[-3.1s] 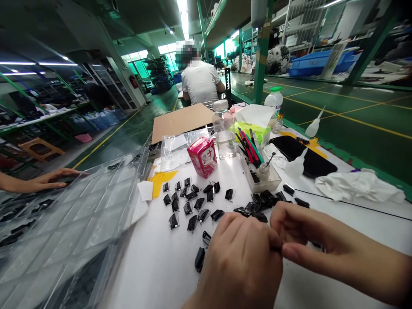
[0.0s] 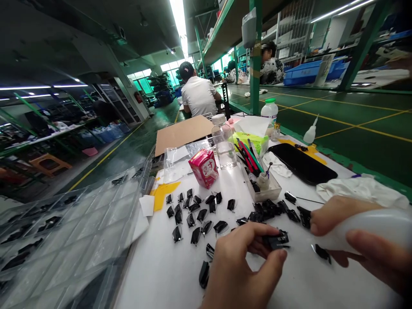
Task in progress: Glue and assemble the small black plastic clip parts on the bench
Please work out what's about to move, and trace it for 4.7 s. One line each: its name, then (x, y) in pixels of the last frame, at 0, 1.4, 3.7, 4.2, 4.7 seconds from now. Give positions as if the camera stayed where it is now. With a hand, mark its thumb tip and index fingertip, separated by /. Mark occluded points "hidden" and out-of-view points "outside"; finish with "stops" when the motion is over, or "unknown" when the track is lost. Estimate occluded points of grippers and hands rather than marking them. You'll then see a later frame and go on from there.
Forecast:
white squeeze glue bottle: hidden (356, 233) hidden hidden (326, 199)
small black plastic clip: (277, 240) (277, 241) hidden (240, 216) (246, 221)

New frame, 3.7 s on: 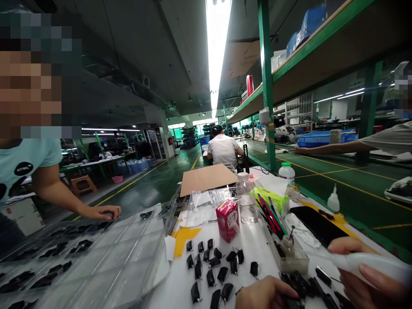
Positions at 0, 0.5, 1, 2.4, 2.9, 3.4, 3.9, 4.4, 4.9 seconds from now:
white squeeze glue bottle: hidden hidden (360, 273) outside outside outside outside (354, 287) outside
small black plastic clip: hidden (270, 276) (277, 284) outside outside outside outside outside outside

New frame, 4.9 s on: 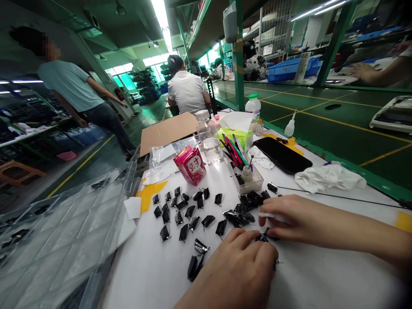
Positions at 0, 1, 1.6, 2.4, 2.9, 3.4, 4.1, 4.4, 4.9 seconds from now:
white squeeze glue bottle: (278, 218) (296, 209) (280, 191) (275, 205) (276, 200) (277, 195) (281, 205) stops
small black plastic clip: (275, 264) (242, 223) (223, 207) (246, 223) (231, 214) (218, 207) (218, 200) (221, 202) (224, 204)
left hand: (265, 265)/(270, 268) (245, 232)/(250, 224) (229, 207)/(228, 204) (257, 226)/(254, 221) unknown
right hand: (270, 231)/(267, 231) (274, 188)/(275, 205) (262, 196)/(260, 192) (258, 217)/(255, 214) unknown

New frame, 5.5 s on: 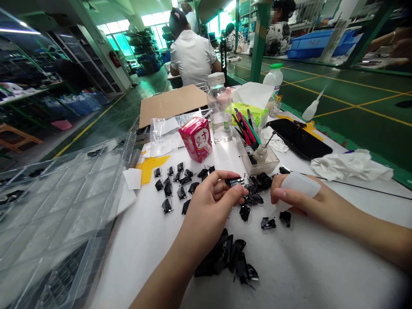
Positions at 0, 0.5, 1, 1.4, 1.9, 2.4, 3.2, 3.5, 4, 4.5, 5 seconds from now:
white squeeze glue bottle: (299, 187) (300, 187) (303, 183) (302, 183) (368, 143) (295, 149) hidden hidden (299, 149) stops
small black plastic clip: (235, 182) (236, 182) (236, 182) (236, 182) (238, 185) (240, 186) (238, 190) (240, 191) (244, 193) (256, 198) (258, 200)
thin metal applicator tool: (270, 139) (270, 139) (270, 139) (270, 139) (270, 139) (270, 139) (258, 149) (273, 139) (288, 137) (290, 172) (289, 170)
left hand: (242, 182)/(240, 178) (242, 183)/(240, 179) (243, 184)/(240, 181) (244, 184)/(240, 181) (249, 188)/(242, 183) (251, 191)/(245, 185) (250, 197)/(245, 188) (251, 200)/(246, 190) (257, 201)/(250, 192) (272, 207)/(258, 199) (274, 206)/(260, 199)
right hand: (268, 190)/(280, 206) (269, 190)/(280, 206) (273, 182)/(282, 200) (273, 183)/(280, 201) (333, 136)/(317, 149) (286, 153)/(288, 151) (254, 146)/(262, 149) (292, 120)/(292, 130) (322, 113)/(316, 121) (312, 146)/(308, 158) (315, 144)/(312, 155)

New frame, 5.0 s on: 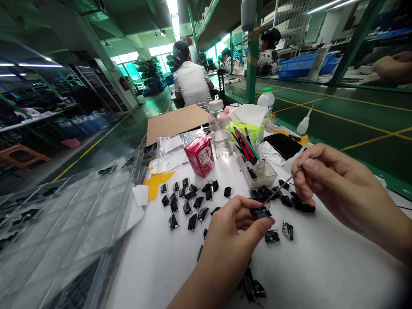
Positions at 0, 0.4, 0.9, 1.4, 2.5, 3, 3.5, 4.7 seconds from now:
small black plastic clip: (260, 213) (259, 213) (260, 213) (254, 208) (231, 197) (233, 198) (249, 199) (266, 214)
thin metal applicator tool: (283, 185) (286, 187) (288, 183) (278, 154) hidden hidden hidden hidden
left hand: (275, 218)/(263, 212) (276, 219)/(264, 212) (274, 219)/(263, 212) (267, 212)/(257, 206) (242, 199)/(233, 195) (241, 201)/(235, 195) (255, 206)/(255, 195) (260, 225)/(270, 210)
right hand: (302, 162)/(303, 171) (301, 161)/(304, 170) (306, 156)/(307, 166) (295, 140)/(297, 143) (272, 229)/(262, 231) unknown

